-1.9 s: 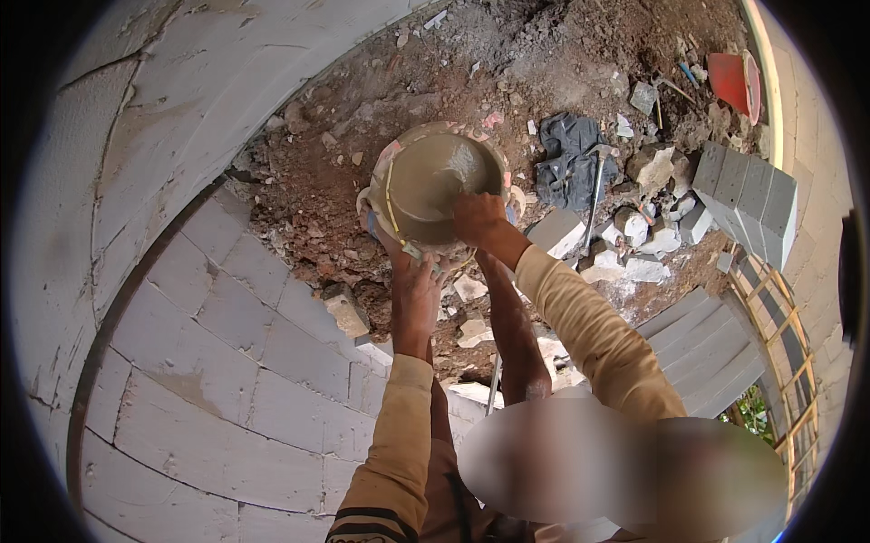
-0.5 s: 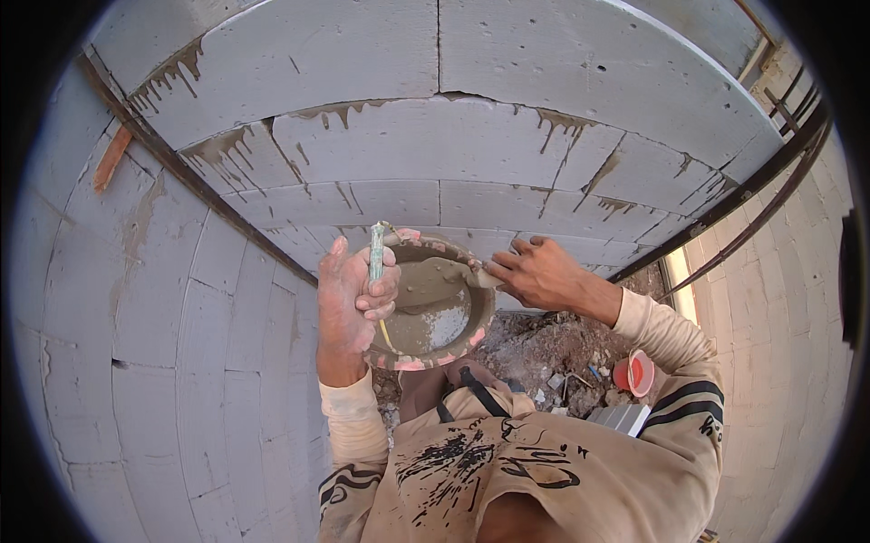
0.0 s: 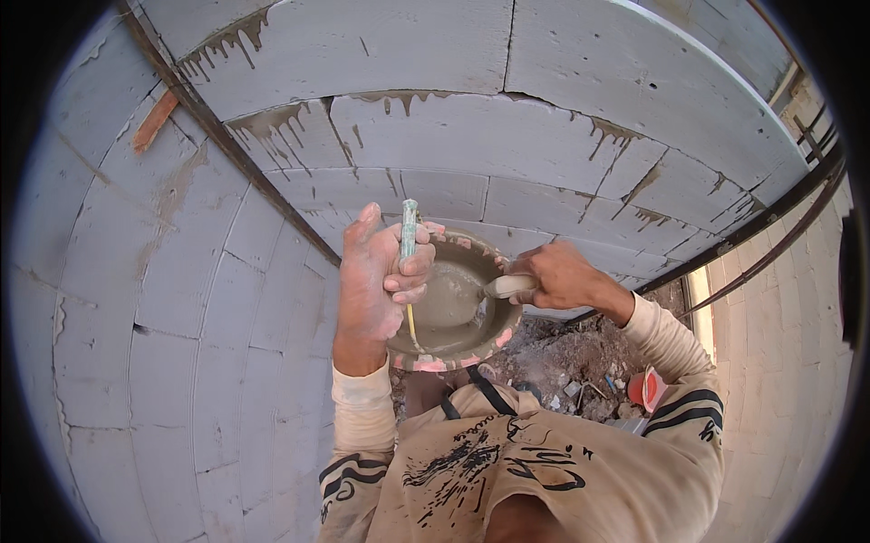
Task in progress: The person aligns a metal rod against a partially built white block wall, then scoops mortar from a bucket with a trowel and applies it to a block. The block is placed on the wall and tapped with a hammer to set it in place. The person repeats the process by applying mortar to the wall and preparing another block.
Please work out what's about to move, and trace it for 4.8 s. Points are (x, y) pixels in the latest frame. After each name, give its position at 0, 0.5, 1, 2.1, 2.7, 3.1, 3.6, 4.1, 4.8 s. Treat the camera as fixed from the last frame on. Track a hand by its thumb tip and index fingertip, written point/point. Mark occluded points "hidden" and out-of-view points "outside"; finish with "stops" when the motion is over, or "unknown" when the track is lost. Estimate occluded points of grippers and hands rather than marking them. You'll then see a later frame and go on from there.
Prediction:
mortar-coated pink bucket: (446, 299) (368, 261) (312, 229) (452, 266) (563, 260) (604, 258) (615, 257) (581, 268) (462, 274)
wooden-handled trowel: (483, 292) (466, 223) outside (673, 12) (559, 264) (605, 257) (684, 187) (735, 47) outside
left hand: (358, 199)/(431, 231) (253, 133)/(326, 161) (214, 97)/(274, 114) (350, 150)/(413, 186) (475, 106)/(538, 158) (535, 83)/(592, 145) (547, 64)/(599, 130) (510, 129)/(553, 173) (418, 178)/(455, 207)
right hand: (518, 304)/(513, 281) (527, 220)/(528, 208) outside (734, 75)/(734, 41) (584, 279)/(581, 259) (648, 278)/(640, 254) (745, 208)/(732, 193) (782, 90)/(781, 68) outside

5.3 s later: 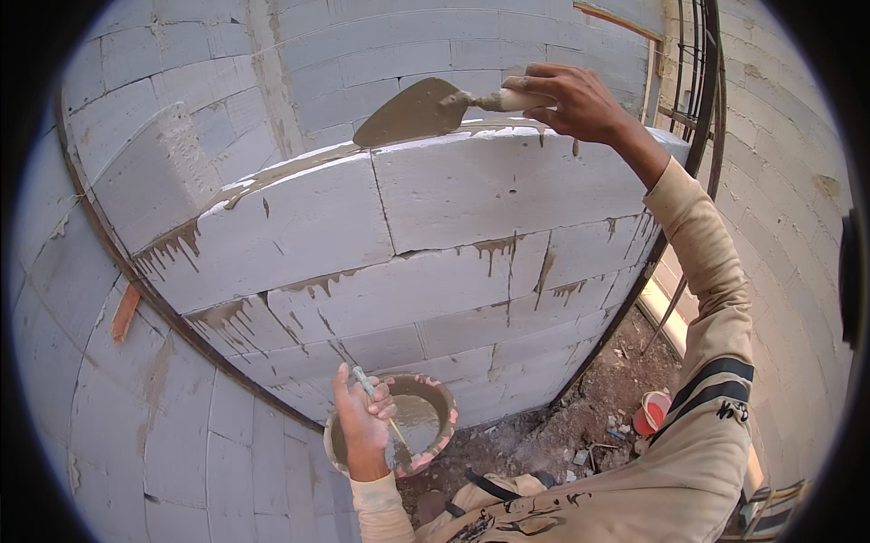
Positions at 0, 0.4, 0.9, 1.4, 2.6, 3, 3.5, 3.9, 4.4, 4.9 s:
mortar-coated pink bucket: (401, 424) (459, 408) (514, 397) (495, 408) (349, 469) (330, 477) (328, 485) (334, 508) (335, 526) (344, 503)
wooden-handled trowel: (451, 105) (600, 108) (616, 102) (508, 394) (405, 480) (383, 477) (255, 358) (155, 187) (158, 217) (312, 459)
left hand: (332, 364)/(372, 381) (377, 353)/(424, 366) (439, 340)/(483, 352) (434, 363)/(470, 370) (303, 443)/(330, 435) (280, 462)/(308, 464) (274, 480)/(300, 486) (276, 498)/(303, 500) (279, 520)/(305, 514) (298, 494)/(316, 489)
right hand: (526, 107)/(506, 80) (660, 135)/(653, 108) (672, 143)/(667, 117) (542, 394)/(538, 384) (420, 481)/(419, 490) (406, 475)/(404, 492) (306, 392)/(273, 402) (146, 211)/(169, 204) (144, 238)/(168, 231) (328, 497)/(333, 473)

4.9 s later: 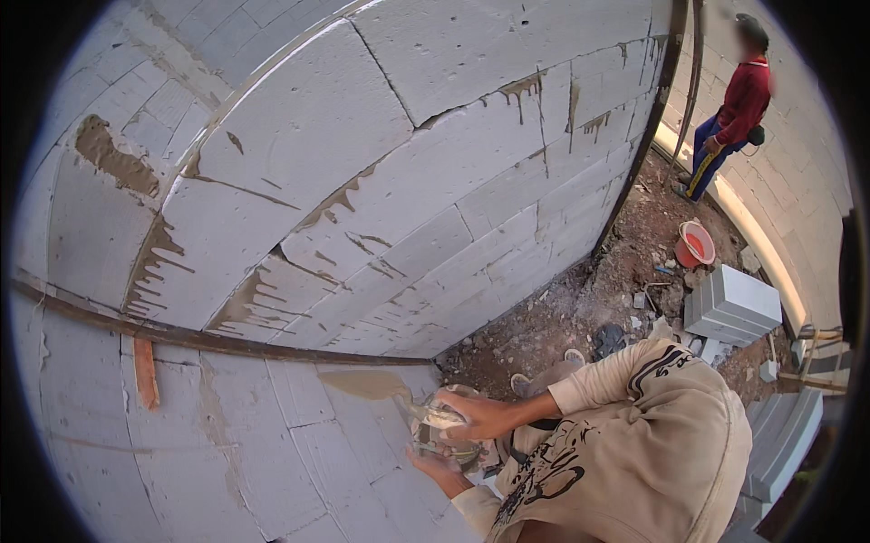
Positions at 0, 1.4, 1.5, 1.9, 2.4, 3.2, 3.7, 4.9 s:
mortar-coated pink bucket: (451, 432) (571, 358) stops
wooden-handled trowel: (408, 403) (589, 351) stops
left hand: (404, 444)/(417, 429) (551, 357)/(553, 366) (552, 360)/(554, 369) (557, 361)/(555, 365) (541, 363)/(536, 371) (607, 351)/(602, 356) (697, 290)/(689, 285) (717, 277)/(712, 281)
right hand: (442, 436)/(434, 406) (628, 514)/(625, 517) (630, 505)/(626, 507) (630, 491)/(625, 494) (612, 489)/(612, 489) (651, 470)/(650, 473) (776, 345)/(770, 352) (781, 305)/(788, 302)

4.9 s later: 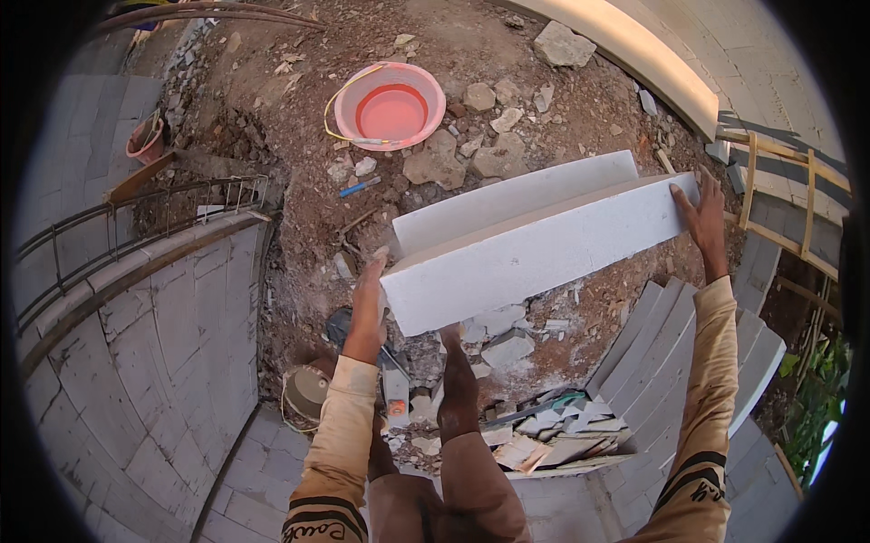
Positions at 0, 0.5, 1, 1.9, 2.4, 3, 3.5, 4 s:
large white building block: (541, 254) (518, 257) (345, 490) outside hidden hidden hidden hidden
left hand: (390, 256)/(396, 248) (455, 317)/(463, 238) (298, 517)/(273, 485) outside outside unknown
right hand: (673, 192)/(695, 170) (660, 222)/(635, 177) (502, 460)/(437, 447) unknown

